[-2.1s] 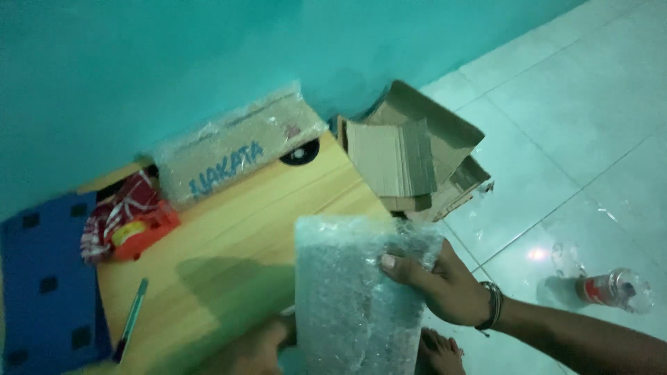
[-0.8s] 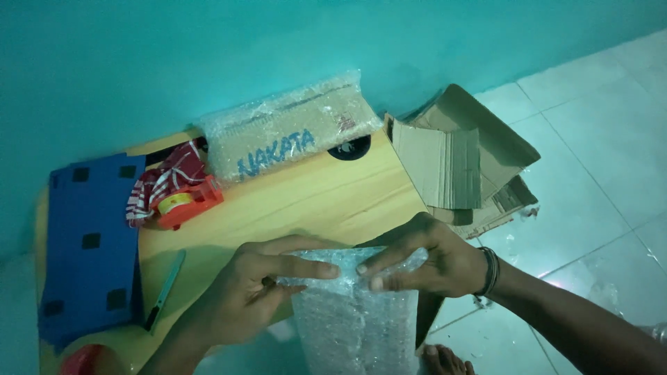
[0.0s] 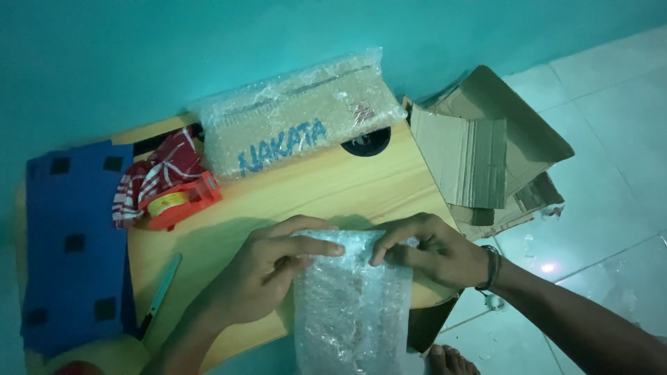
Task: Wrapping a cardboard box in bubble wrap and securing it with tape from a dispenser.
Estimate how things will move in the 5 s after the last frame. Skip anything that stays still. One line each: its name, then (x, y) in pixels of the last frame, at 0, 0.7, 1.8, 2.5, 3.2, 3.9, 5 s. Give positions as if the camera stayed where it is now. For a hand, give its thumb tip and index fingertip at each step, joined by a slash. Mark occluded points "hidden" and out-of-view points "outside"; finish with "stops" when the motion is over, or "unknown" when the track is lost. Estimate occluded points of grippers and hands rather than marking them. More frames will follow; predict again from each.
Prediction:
bubble-wrapped package without lettering: (351, 306) (352, 306) (355, 303) (355, 308) (370, 313) (344, 312) (349, 306)
left hand: (302, 264)/(339, 252) (321, 252)/(316, 205) (319, 255)/(307, 213) (324, 249)/(310, 216) (330, 252)/(318, 215) (311, 238)/(302, 206) (315, 234)/(306, 206)
right hand: (397, 256)/(378, 263) (395, 255)/(375, 258) (424, 262)/(371, 223) (419, 245)/(376, 210) (446, 201)/(375, 200) (413, 236)/(361, 196) (365, 231)/(367, 221)

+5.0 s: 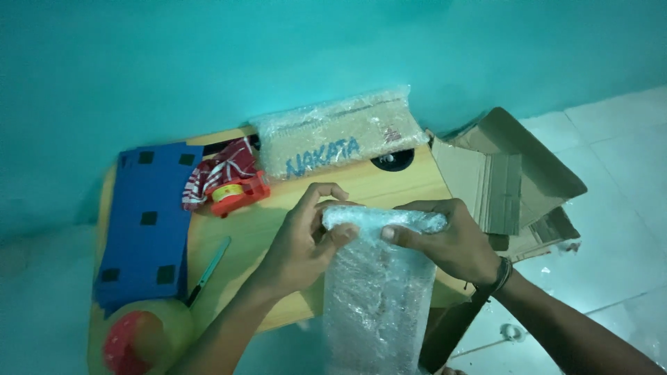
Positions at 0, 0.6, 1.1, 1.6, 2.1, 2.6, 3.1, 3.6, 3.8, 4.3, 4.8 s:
bubble-wrapped package without lettering: (377, 292) (383, 290) (387, 289) (381, 300) (397, 314) (397, 314) (397, 314) (397, 314) (397, 314) (389, 309) (386, 295)
red tape dispenser: (239, 194) (239, 194) (262, 194) (373, 226) (387, 236) (380, 239) (379, 239) (380, 237) (378, 239) (379, 235) (281, 184)
left hand: (351, 229)/(344, 208) (278, 199)/(264, 161) (259, 213)/(246, 184) (360, 250)/(359, 207) (373, 251)/(374, 216) (370, 253)/(374, 217) (369, 255)/(372, 215) (372, 254)/(372, 215) (367, 256)/(370, 216) (373, 251)/(371, 214) (284, 203)/(275, 173)
right hand: (393, 234)/(395, 229) (383, 228)/(394, 229) (379, 225)/(393, 221) (384, 216)/(376, 199) (400, 245)/(392, 223) (412, 247)/(411, 243) (419, 234)/(419, 236) (415, 236)/(418, 238) (423, 220)/(441, 222) (412, 237)/(411, 171) (405, 231)/(401, 192)

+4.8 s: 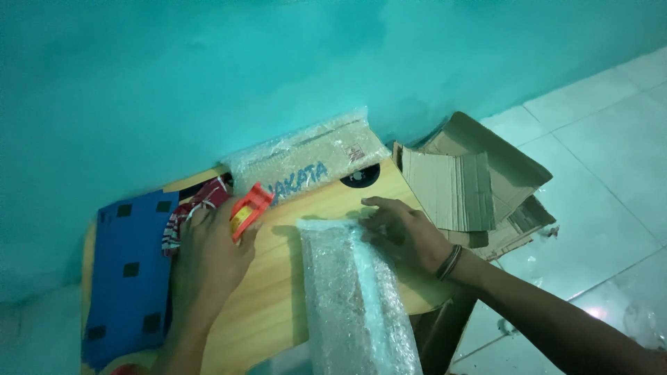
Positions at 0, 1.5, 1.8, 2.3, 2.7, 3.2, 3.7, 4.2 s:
bubble-wrapped package without lettering: (357, 300) (360, 308) (355, 311) (350, 319) (353, 324) (395, 325) stops
red tape dispenser: (249, 211) (261, 247) stops
left hand: (255, 229)/(242, 202) (306, 262)/(295, 236) (324, 262)/(320, 234) (335, 272)/(333, 250) (347, 282)/(354, 256) (369, 301)/(366, 275) (367, 300)/(376, 269) (366, 302)/(373, 272)
right hand: (372, 235)/(364, 199) (373, 247)/(352, 203) (370, 244)/(355, 211) (351, 234)/(380, 248) (378, 266)/(384, 248) (401, 281)/(395, 260) (407, 277)/(402, 267) (401, 278)/(395, 266)

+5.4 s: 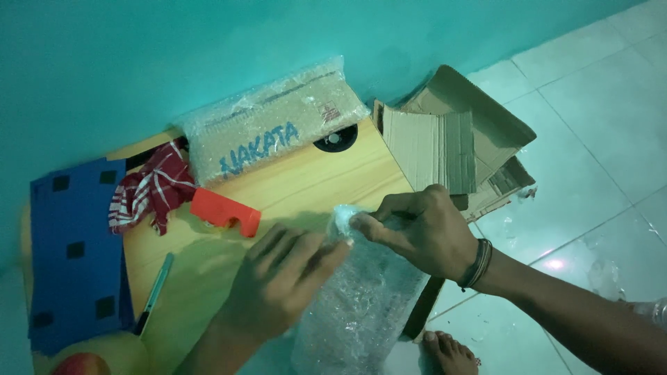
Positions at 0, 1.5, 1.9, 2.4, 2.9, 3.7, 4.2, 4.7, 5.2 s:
bubble-wrapped package without lettering: (356, 296) (373, 296) (369, 295) (358, 269) (355, 265) (342, 275) stops
red tape dispenser: (225, 211) (225, 211) (225, 211) (225, 211) (225, 211) (285, 230) (292, 235) (288, 228) (288, 227)
left hand: (325, 254)/(342, 238) (324, 257)/(332, 229) (353, 240)/(339, 237) (329, 183)/(325, 184) (231, 242)/(250, 189) (290, 244)/(298, 203) (297, 286)/(310, 209) (272, 253)/(296, 212) (268, 253)/(292, 209)
right hand: (362, 227)/(378, 229) (370, 229)/(377, 209) (370, 227)/(373, 203) (396, 211)/(386, 162) (388, 196)/(386, 159) (325, 248)/(305, 223) (329, 242)/(324, 230) (332, 228)/(332, 232) (344, 228)/(336, 229)

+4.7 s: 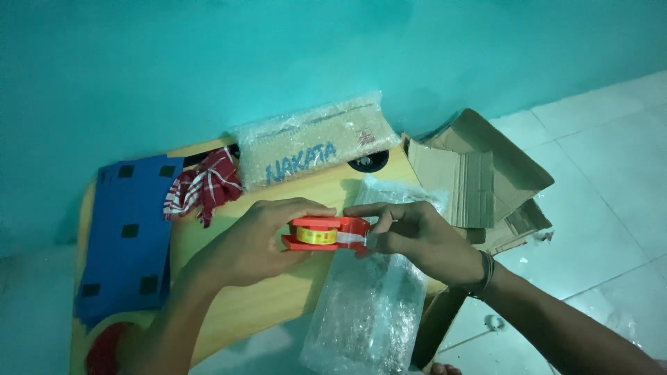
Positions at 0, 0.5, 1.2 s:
right hand: (367, 237)/(362, 242) (377, 238)/(366, 240) (384, 244)/(380, 242)

